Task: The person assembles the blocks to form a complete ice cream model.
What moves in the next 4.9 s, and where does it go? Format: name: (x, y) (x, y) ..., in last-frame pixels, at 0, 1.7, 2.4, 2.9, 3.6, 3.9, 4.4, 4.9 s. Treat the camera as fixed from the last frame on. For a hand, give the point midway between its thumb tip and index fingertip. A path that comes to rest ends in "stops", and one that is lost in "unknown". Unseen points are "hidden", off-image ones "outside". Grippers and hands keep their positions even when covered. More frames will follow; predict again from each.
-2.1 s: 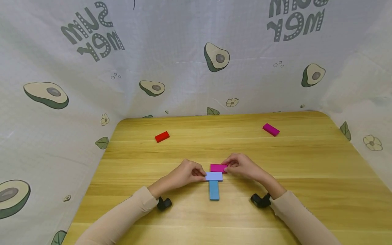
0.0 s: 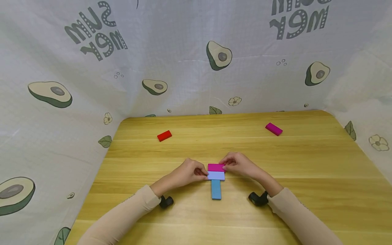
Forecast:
left hand: (216, 180) (215, 180) (215, 179) (215, 180) (212, 173) (204, 160) (187, 139) (173, 133)

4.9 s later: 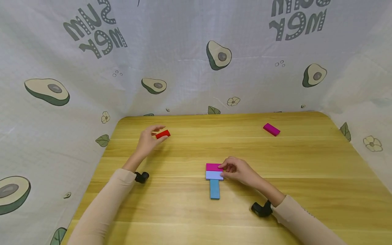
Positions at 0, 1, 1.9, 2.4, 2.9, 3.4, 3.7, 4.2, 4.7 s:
red rectangular block: (163, 135) (162, 135) (163, 135) (165, 136) (168, 136) (170, 137) (172, 137) (175, 139) (180, 140)
left hand: (172, 132) (164, 136) (165, 138) (166, 138) (169, 138) (172, 139) (174, 140) (177, 141) (183, 142)

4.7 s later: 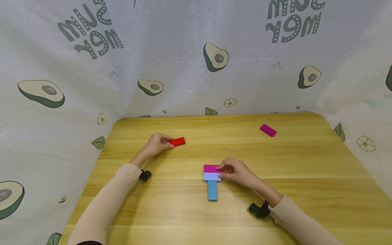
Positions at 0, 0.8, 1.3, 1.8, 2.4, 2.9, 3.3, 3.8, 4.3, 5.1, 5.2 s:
red rectangular block: (178, 142) (187, 146) (195, 149) (200, 153) (204, 156) (205, 157) (206, 157) (207, 159) (208, 159) stops
left hand: (180, 144) (190, 148) (198, 151) (203, 154) (207, 158) (207, 158) (208, 159) (209, 160) (210, 161) stops

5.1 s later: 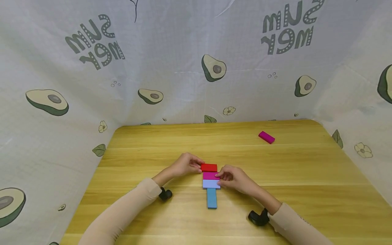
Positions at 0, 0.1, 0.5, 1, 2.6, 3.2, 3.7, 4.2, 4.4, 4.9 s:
right hand: (224, 182) (225, 182) (225, 182) (225, 182) (225, 182) (225, 182) (225, 182) (228, 175) (234, 168) (251, 152)

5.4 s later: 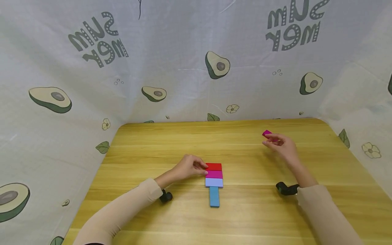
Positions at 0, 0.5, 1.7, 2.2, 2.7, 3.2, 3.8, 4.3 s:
magenta rectangular block: (269, 135) (269, 135) (271, 136) (270, 136) (268, 137) (264, 139) (257, 141) (255, 141)
right hand: (274, 140) (283, 135) (284, 139) (284, 140) (282, 140) (278, 141) (270, 143) (268, 143)

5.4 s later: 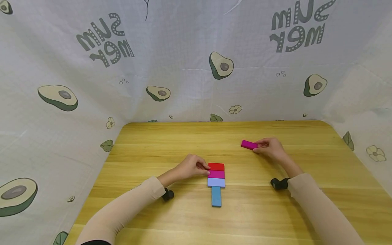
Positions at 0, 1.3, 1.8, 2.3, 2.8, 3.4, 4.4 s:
magenta rectangular block: (249, 145) (232, 153) (229, 154) (225, 156) (221, 158) (219, 159) (217, 159)
right hand: (262, 147) (245, 155) (242, 156) (238, 158) (234, 160) (232, 161) (230, 162)

